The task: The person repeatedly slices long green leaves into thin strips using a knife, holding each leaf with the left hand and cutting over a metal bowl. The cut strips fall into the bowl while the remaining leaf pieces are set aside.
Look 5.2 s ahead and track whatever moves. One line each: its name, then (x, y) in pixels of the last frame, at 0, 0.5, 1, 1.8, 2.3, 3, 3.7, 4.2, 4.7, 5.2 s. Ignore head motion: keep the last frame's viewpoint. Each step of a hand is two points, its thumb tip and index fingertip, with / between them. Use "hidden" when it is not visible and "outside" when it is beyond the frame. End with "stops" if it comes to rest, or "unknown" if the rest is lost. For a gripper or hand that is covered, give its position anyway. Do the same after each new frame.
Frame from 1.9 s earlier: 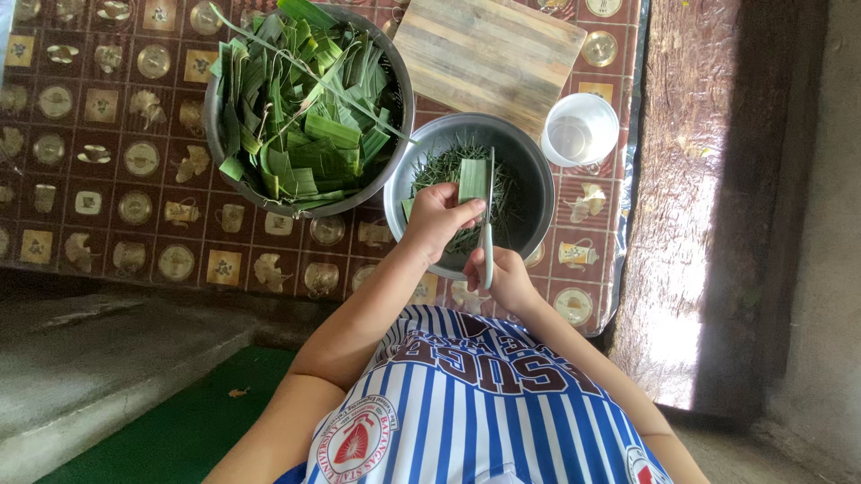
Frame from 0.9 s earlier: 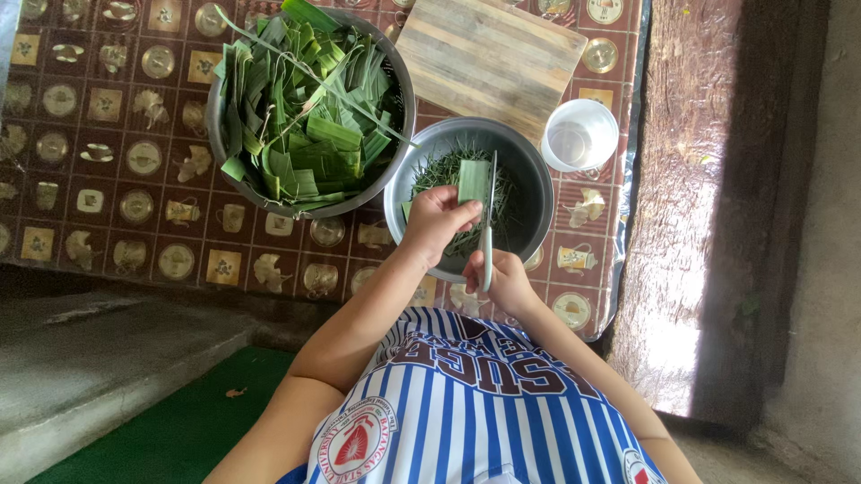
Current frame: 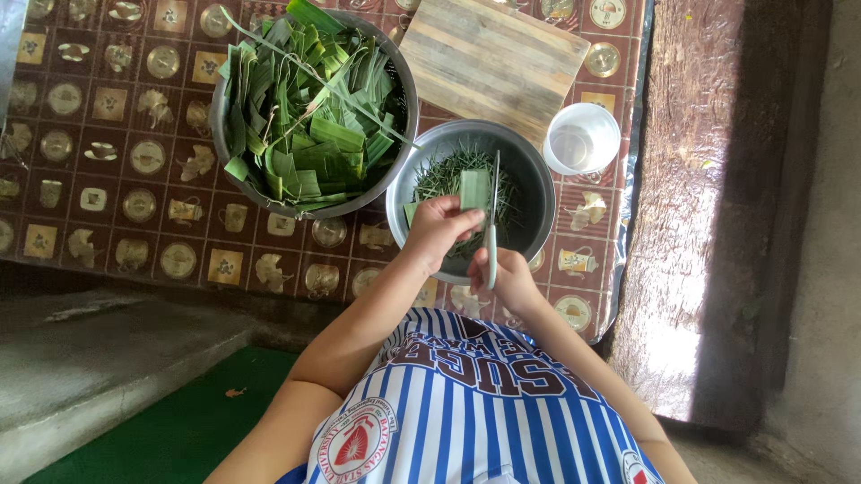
scissors with pale green handles: (492, 226) (481, 235) (477, 238) (477, 240) (493, 222) (484, 228) (477, 239) (495, 218) (478, 237) (484, 236)
short green leaf piece: (474, 191) (442, 160) (459, 167) (458, 165) (477, 183) (474, 177) (462, 164) (475, 189) (467, 170) (466, 172)
left hand: (480, 214)/(480, 208) (452, 178)/(452, 178) (466, 185)/(466, 182) (464, 182)/(465, 177) (481, 202)/(480, 198) (480, 197)/(480, 195) (465, 184)/(467, 179) (477, 211)/(479, 207) (470, 190)/(472, 184) (469, 193)/(469, 190)
right hand: (480, 246)/(471, 271) (474, 255)/(472, 280) (470, 260)/(466, 283) (469, 264)/(467, 288) (482, 242)/(477, 268) (474, 252)/(471, 273) (469, 262)/(466, 287) (484, 241)/(479, 265) (468, 260)/(464, 283) (478, 258)/(470, 277)

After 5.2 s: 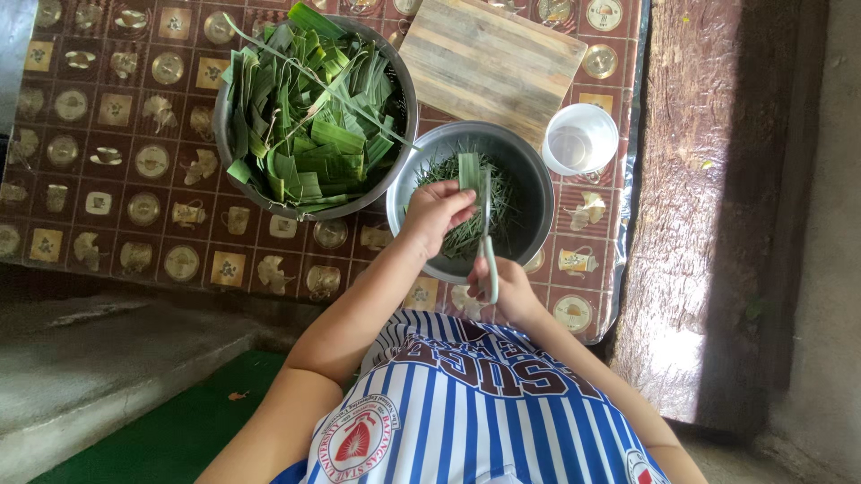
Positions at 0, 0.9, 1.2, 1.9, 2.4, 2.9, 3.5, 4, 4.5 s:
scissors with pale green handles: (487, 237) (482, 240) (482, 240) (501, 224) (482, 236) (491, 222) (483, 233) (481, 240) (478, 240)
short green leaf piece: (468, 173) (467, 171) (474, 176) (482, 180) (475, 172) (480, 192) (478, 175) stops
left hand: (471, 194)/(472, 191) (471, 193)/(472, 189) (475, 195)/(478, 189) (481, 206)/(480, 200) (474, 194)/(476, 188) (479, 215)/(480, 211) (476, 197)/(477, 192) (468, 191)/(468, 188) (469, 192)/(470, 187)

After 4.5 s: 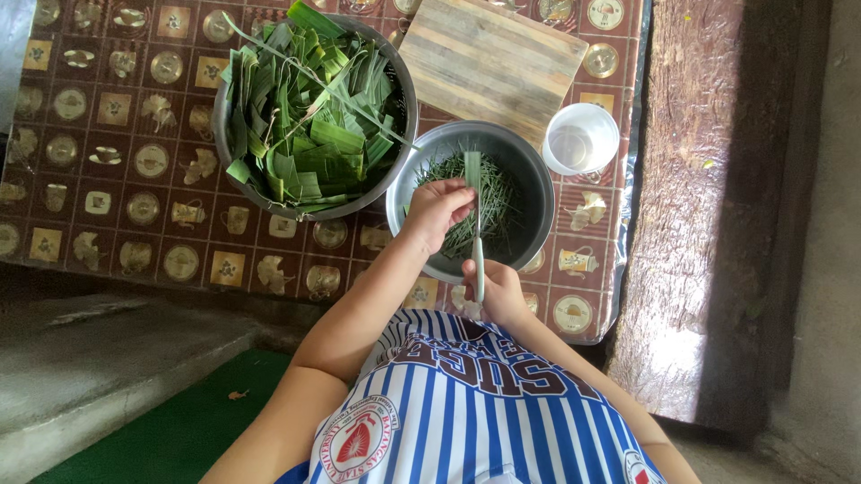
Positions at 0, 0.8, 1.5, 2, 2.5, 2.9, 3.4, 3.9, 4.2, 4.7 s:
scissors with pale green handles: (478, 239) (479, 239) (478, 242) (487, 229) (478, 243) (493, 223) (478, 241) (495, 224) (479, 241) (479, 238)
short green leaf piece: (472, 171) (471, 169) (470, 165) (484, 190) (475, 169) (486, 190) (475, 169) (479, 180) (474, 168) (478, 173)
left hand: (468, 191)/(470, 187) (469, 189)/(470, 183) (467, 187)/(469, 182) (481, 211)/(481, 205) (470, 193)/(471, 187) (482, 212)/(482, 205) (469, 191)/(472, 186) (475, 205)/(477, 199) (468, 191)/(471, 183) (473, 196)/(475, 190)
right hand: (465, 261)/(465, 284) (467, 262)/(467, 285) (468, 266)/(465, 284) (474, 251)/(472, 274) (467, 269)/(465, 289) (480, 248)/(475, 268) (466, 266)/(467, 289) (485, 246)/(478, 269) (470, 264)/(467, 284) (467, 262)/(468, 288)

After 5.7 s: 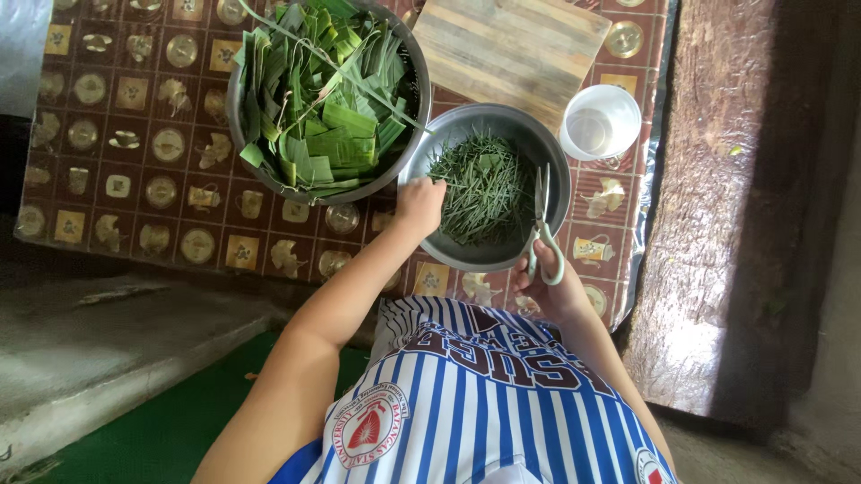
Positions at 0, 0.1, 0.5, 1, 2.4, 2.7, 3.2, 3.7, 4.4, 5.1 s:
scissors with pale green handles: (541, 226) (540, 226) (538, 237) (508, 234) (510, 215) (494, 233) (495, 229) (493, 232) (501, 226) (506, 219)
short green leaf piece: (436, 202) (437, 203) (443, 203) (478, 171) (493, 179) (476, 152) (484, 164) (476, 155) (482, 169) (493, 182)
left hand: (432, 201)/(436, 195) (432, 203)/(436, 193) (430, 198)/(431, 198) (480, 197)/(482, 187) (498, 199)/(496, 197) (482, 174)/(481, 172) (488, 185)/(488, 184) (482, 175)/(484, 173) (489, 191)/(488, 188) (498, 202)/(496, 201)
right hand: (542, 242)/(526, 263) (539, 241)/(524, 263) (535, 252)/(520, 272) (507, 254)/(485, 276) (499, 242)/(492, 265) (486, 259)/(482, 280) (481, 252)/(479, 277) (485, 259)/(478, 279) (492, 249)/(486, 270) (494, 244)/(488, 268)

